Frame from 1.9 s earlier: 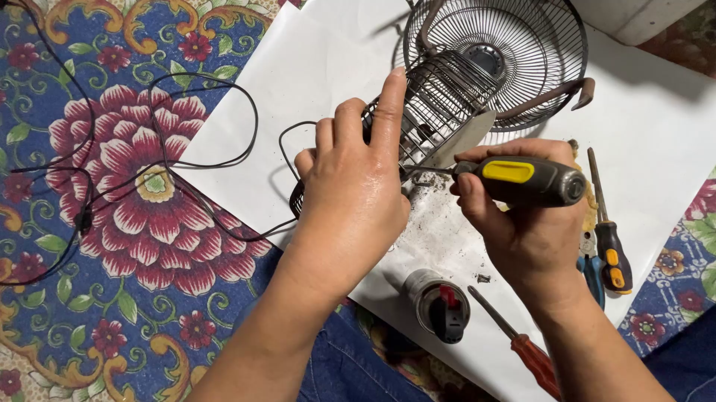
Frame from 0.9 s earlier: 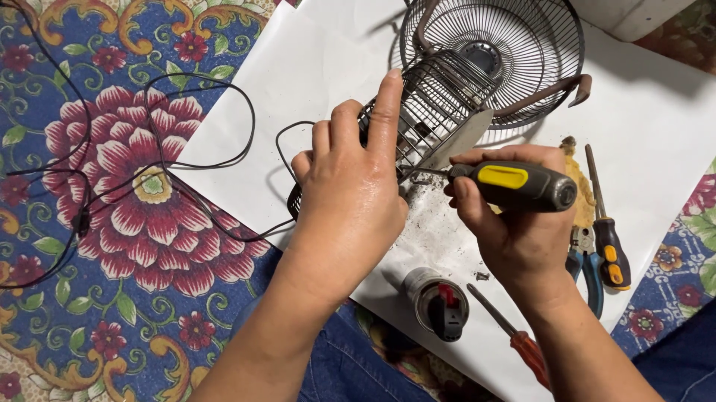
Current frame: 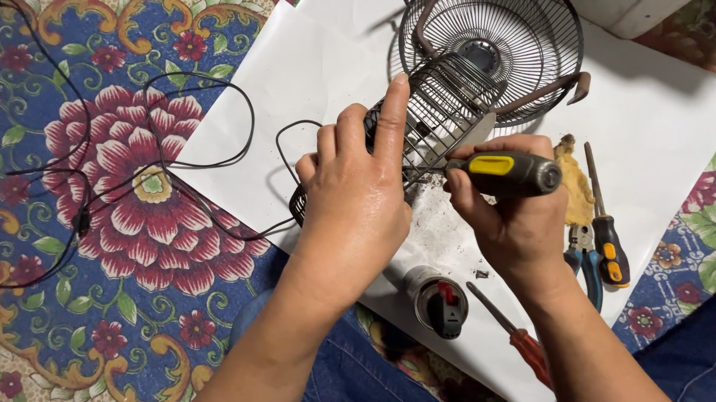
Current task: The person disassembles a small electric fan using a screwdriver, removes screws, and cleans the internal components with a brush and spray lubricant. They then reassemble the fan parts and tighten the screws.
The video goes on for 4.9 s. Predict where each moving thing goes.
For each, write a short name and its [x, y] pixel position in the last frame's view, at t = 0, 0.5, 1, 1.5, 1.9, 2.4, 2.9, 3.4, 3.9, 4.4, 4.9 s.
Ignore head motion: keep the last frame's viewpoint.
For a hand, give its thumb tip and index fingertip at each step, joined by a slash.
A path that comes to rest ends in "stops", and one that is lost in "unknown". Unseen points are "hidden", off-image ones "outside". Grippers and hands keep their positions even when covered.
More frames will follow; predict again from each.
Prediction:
black and yellow screwdriver: [493, 172] [518, 173] [514, 186] [535, 163] [527, 160] [540, 165] [565, 199] [434, 225] [418, 243] stops
small fan body with wire cage, motor and blades: [423, 123] [420, 122] [419, 124] [423, 125] [423, 126] [422, 127] [422, 127] [412, 128] [414, 153] [410, 154] [402, 157]
left hand: [383, 192]/[395, 80] [382, 194]/[390, 78] [382, 189]/[389, 80] [382, 192]/[394, 83] [383, 190]/[394, 82] [383, 193]/[393, 83] [382, 190]/[391, 83] [374, 191]/[381, 78] [388, 201]/[393, 99] [384, 203]/[381, 107] [382, 202]/[368, 108]
right hand: [450, 175]/[483, 150] [468, 175]/[496, 147] [469, 183]/[503, 159] [485, 168]/[522, 145] [482, 160]/[520, 139] [492, 168]/[526, 149] [518, 197]/[554, 175] [434, 249]/[453, 224] [389, 188]/[391, 156] [372, 157]/[401, 103] [424, 147]/[416, 159]

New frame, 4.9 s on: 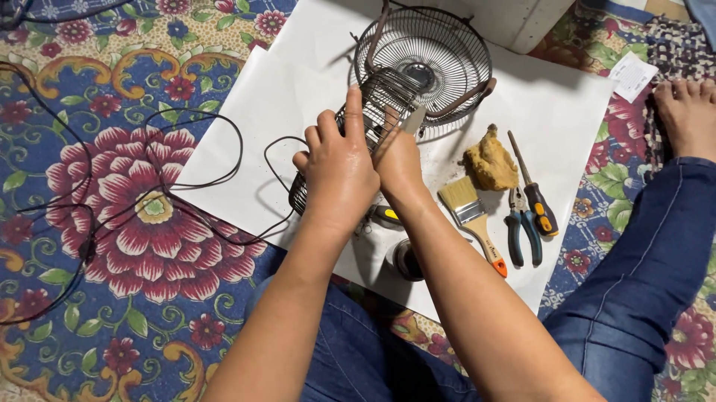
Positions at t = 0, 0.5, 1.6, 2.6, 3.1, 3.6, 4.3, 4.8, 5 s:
small fan body with wire cage, motor and blades: [375, 121] [373, 118] [375, 118] [384, 112] [389, 121] [390, 128] [391, 137] [385, 128] [387, 125]
left hand: [364, 157]/[349, 89] [374, 151]/[345, 90] [358, 169]/[345, 87] [372, 159]/[366, 81] [378, 162]/[371, 93] [397, 158]/[370, 99] [402, 162]/[370, 99] [396, 160]/[355, 88] [382, 164]/[355, 83]
right hand: [387, 130]/[382, 142] [383, 125]/[378, 141] [429, 158]/[435, 150] [379, 160]/[378, 144] [369, 151]/[372, 154] [375, 148]/[378, 158] [388, 156]/[383, 169] [370, 158]/[370, 159] [399, 153]/[398, 155]

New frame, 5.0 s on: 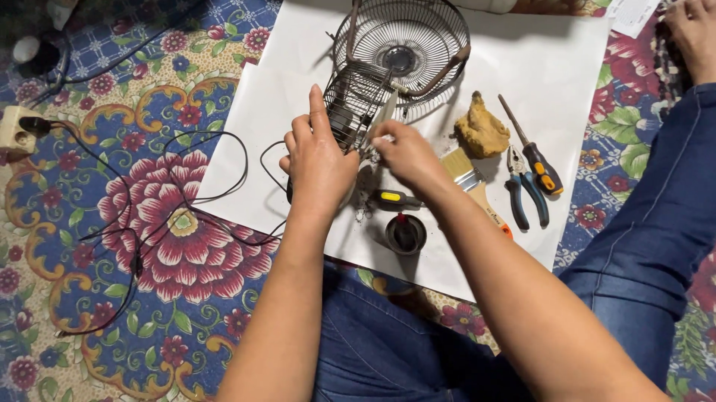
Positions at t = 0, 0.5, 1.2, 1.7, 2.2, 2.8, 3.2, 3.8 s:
black and yellow screwdriver: [395, 200] [395, 200] [395, 200] [395, 200] [395, 200] [395, 200] [394, 203] [514, 89]
small fan body with wire cage, motor and blades: [350, 118] [351, 120] [351, 116] [352, 111] [363, 108] [361, 108] [352, 111] [354, 111]
left hand: [355, 156]/[309, 86] [366, 128]/[310, 91] [366, 136]/[305, 85] [355, 157]/[310, 79] [367, 163]/[331, 80] [363, 167]/[333, 82] [354, 160]/[315, 78] [351, 165]/[314, 78]
right hand: [375, 141]/[376, 144] [416, 142]/[394, 110] [413, 145]/[402, 103] [398, 143]/[397, 114] [396, 126]/[398, 116] [367, 140]/[365, 123] [403, 200]/[404, 186] [483, 85]/[516, 70]

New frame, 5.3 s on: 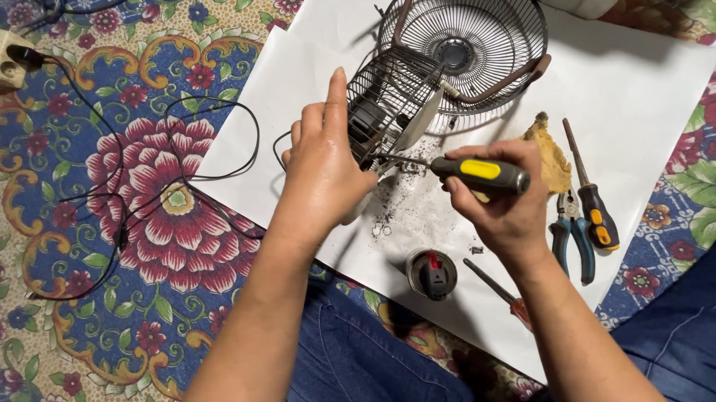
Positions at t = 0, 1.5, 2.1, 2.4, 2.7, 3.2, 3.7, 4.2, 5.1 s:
black and yellow screwdriver: [478, 173] [447, 150] [443, 151] [429, 151] [434, 143] [423, 145] [425, 141] stops
left hand: [364, 177]/[331, 73] [370, 183]/[326, 81] [372, 179]/[324, 81] [369, 183]/[327, 82] [363, 182]/[330, 81] [363, 181]/[339, 86] stops
right hand: [450, 182]/[487, 153] [428, 160]/[452, 128] [422, 166]/[449, 131] [414, 163]/[441, 129] [419, 157]/[449, 124] [410, 158]/[433, 123] [412, 154]/[440, 118] stops

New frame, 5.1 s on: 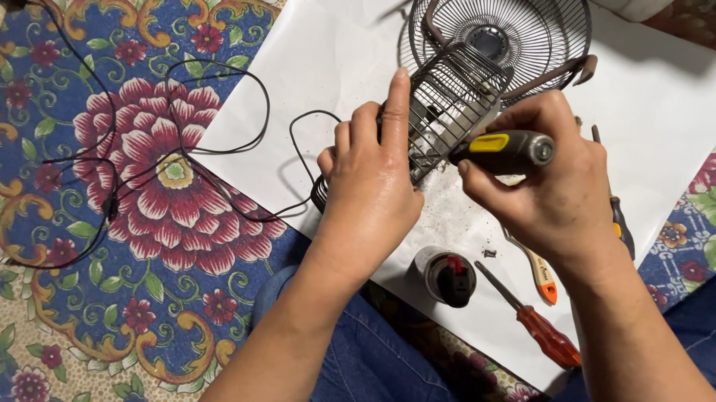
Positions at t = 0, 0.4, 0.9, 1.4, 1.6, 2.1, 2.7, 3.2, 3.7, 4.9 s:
black and yellow screwdriver: [493, 150] [498, 150] [605, 160] [552, 161] [538, 144] [510, 126] [537, 185] [557, 218] [520, 192] [526, 145]
small fan body with wire cage, motor and blades: [431, 118] [430, 118] [430, 112] [431, 110] [429, 108] [426, 108] [426, 103] [423, 104] [423, 103] [445, 106]
left hand: [402, 185]/[395, 76] [403, 183]/[394, 75] [399, 180]/[391, 66] [410, 183]/[390, 64] [402, 179]/[389, 67] [399, 176]/[386, 62] [400, 177]/[374, 60] [399, 181]/[373, 66] [391, 178]/[376, 63] [409, 176]/[409, 61]
right hand: [467, 162]/[509, 125] [471, 160]/[515, 128] [583, 155]/[629, 134] [523, 161]/[562, 143] [505, 147]/[550, 125] [483, 143]/[524, 102] [506, 190]/[558, 168] [536, 214]/[576, 205] [487, 192]/[538, 159] [505, 155]/[540, 116]

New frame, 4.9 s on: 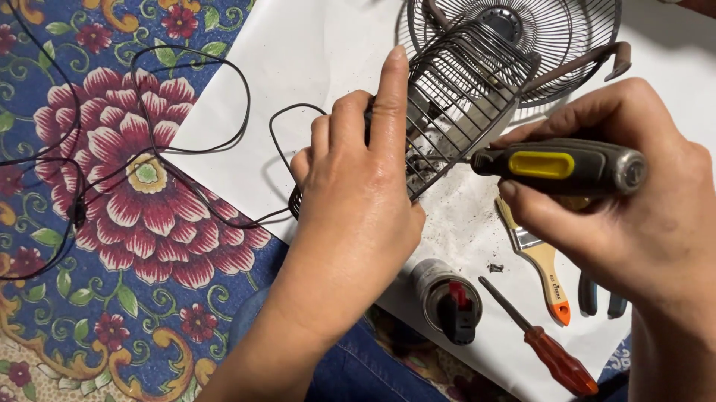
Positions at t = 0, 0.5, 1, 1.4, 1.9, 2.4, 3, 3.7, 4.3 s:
black and yellow screwdriver: [541, 168] [574, 193] [579, 232] [573, 223] [560, 236] [550, 234] [553, 209] [565, 186] [546, 189]
left hand: [395, 196]/[389, 55] [397, 201]/[384, 55] [410, 206]/[383, 50] [402, 204]/[377, 54] [398, 204]/[378, 55] [400, 203]/[378, 55] [397, 204]/[380, 60] [406, 208]/[393, 67] [405, 211]/[398, 69]
right hand: [514, 178]/[562, 130] [537, 195]/[595, 162] [545, 230]/[599, 199] [533, 221]/[602, 192] [510, 227]/[578, 188] [509, 229]/[579, 188] [508, 208]/[582, 171] [525, 193]/[596, 159] [508, 192]/[573, 158]

